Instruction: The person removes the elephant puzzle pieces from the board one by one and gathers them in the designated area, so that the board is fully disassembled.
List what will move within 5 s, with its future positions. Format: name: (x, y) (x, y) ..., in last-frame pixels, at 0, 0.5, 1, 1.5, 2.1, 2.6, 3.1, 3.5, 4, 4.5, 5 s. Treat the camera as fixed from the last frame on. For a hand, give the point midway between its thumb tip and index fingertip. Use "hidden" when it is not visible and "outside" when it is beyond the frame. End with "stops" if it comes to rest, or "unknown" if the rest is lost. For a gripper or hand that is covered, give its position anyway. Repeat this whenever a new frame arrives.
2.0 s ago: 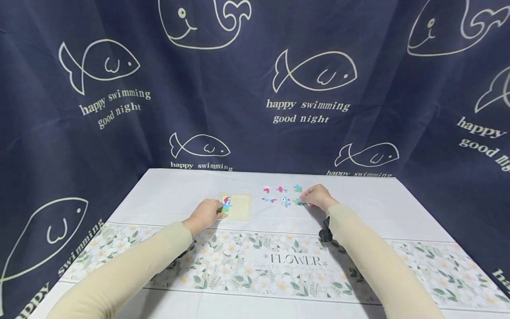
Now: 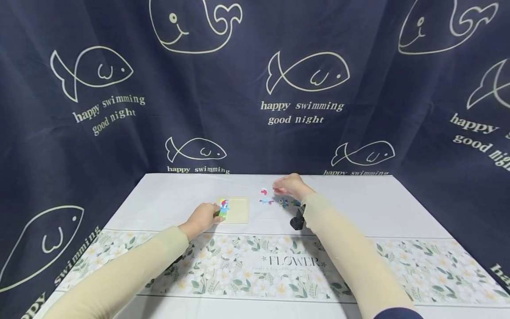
right hand: (279, 186) (268, 184) (255, 187) (243, 192) (234, 196) (234, 197) stops

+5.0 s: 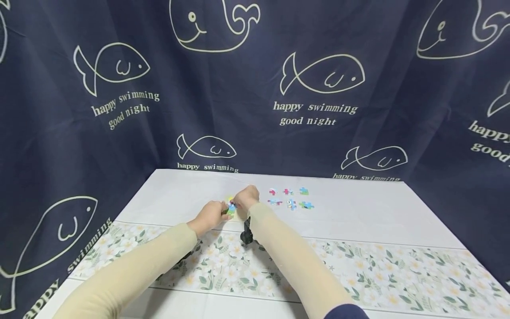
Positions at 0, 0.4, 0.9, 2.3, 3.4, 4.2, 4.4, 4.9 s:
pink and yellow puzzle piece: (232, 201) (232, 201) (232, 199) (251, 202) (275, 215) (274, 216) (273, 216) hidden
right hand: (242, 200) (242, 200) (242, 199) (258, 203) (285, 217) (281, 213) (276, 213) (264, 212)

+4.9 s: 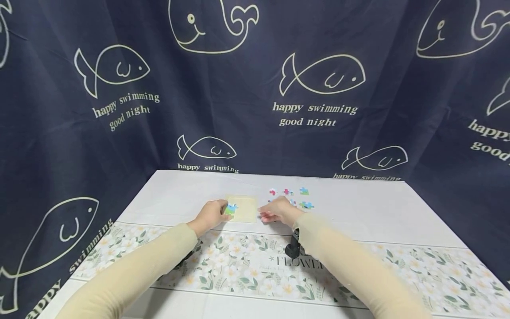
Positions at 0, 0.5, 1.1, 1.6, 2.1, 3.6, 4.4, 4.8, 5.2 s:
light blue puzzle piece: (232, 207) (232, 207) (232, 207) (232, 207) (230, 206) (241, 199) (271, 205) (283, 209) (292, 216)
right hand: (264, 212) (253, 207) (245, 204) (244, 206) (241, 206) (250, 200) (280, 206) (293, 211) (302, 217)

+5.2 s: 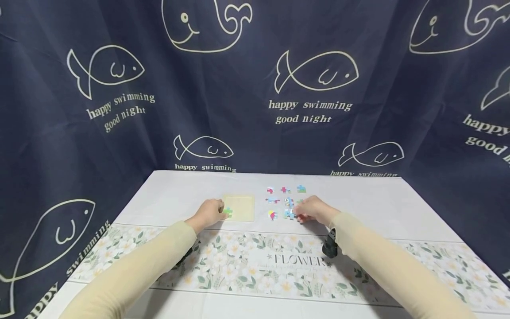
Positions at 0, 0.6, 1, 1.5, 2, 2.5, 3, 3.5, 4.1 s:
right hand: (299, 214) (300, 214) (301, 211) (290, 201) (270, 199) (248, 204) (235, 208) stops

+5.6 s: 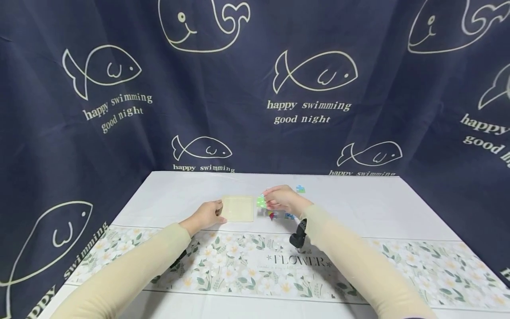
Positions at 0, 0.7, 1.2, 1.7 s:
green puzzle piece: (261, 202) (289, 204) (302, 211) (309, 216)
right hand: (268, 199) (296, 200) (311, 207) (315, 213)

